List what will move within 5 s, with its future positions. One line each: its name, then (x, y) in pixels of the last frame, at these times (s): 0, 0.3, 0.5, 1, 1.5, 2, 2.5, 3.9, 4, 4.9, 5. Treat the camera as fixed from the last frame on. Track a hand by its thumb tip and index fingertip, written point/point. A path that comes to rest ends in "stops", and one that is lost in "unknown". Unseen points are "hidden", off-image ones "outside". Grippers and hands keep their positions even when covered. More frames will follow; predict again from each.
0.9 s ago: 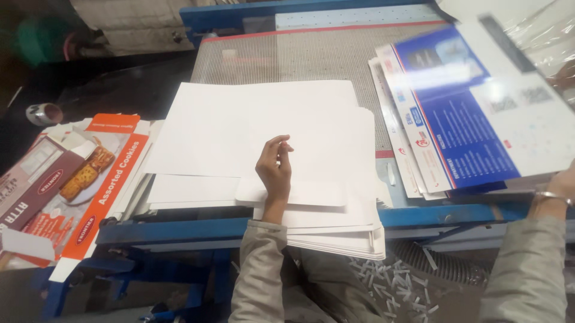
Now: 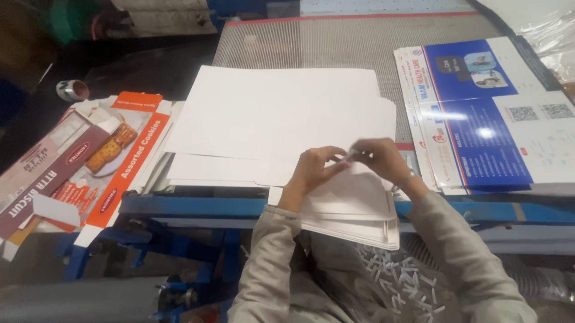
blue and white printed card folder: (283, 121) (285, 115) (286, 107) (291, 103) (296, 105) (295, 104) (291, 109) (287, 124) (288, 123) (292, 116) (292, 114)
left hand: (348, 162)/(343, 151) (331, 147)/(331, 139) (334, 147)/(335, 141) (334, 151)/(335, 149) (337, 146)/(336, 146) (336, 151)/(336, 151) (334, 144)/(332, 142) (293, 148)/(281, 130) (300, 149)/(299, 128) (323, 156)/(330, 142) (322, 159)/(328, 145)
right hand: (353, 155)/(351, 151) (342, 143)/(342, 134) (339, 144)/(338, 133) (342, 146)/(342, 140) (346, 143)/(344, 136) (342, 147)/(345, 140) (424, 177)/(425, 169) (364, 154)/(368, 155) (365, 154)/(369, 157) (325, 131)/(330, 104) (317, 158)/(317, 129)

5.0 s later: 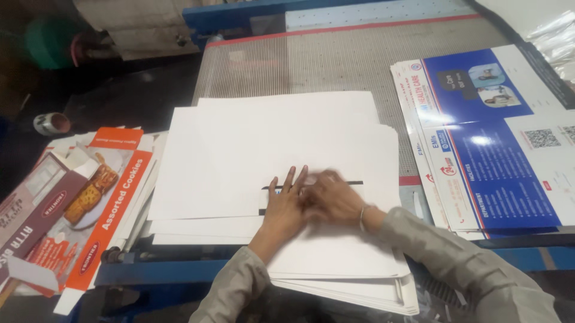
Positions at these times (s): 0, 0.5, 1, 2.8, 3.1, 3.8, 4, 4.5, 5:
blue and white printed card folder: (274, 161) (272, 165) (268, 157) (504, 143) stops
blue and white printed card folder: hidden hidden hidden (275, 200) (275, 200) (272, 215) (267, 203) (268, 167) (276, 156)
left hand: (313, 203)/(318, 185) (317, 204)/(317, 180) (353, 198)/(347, 195) (332, 227)/(319, 208) (339, 241)/(321, 213) (352, 249)/(334, 224) (353, 223)/(347, 213) (329, 193)/(329, 179) (329, 198)/(330, 190)
right hand: (308, 203)/(304, 173) (349, 210)/(345, 183) (357, 198)/(356, 191) unknown

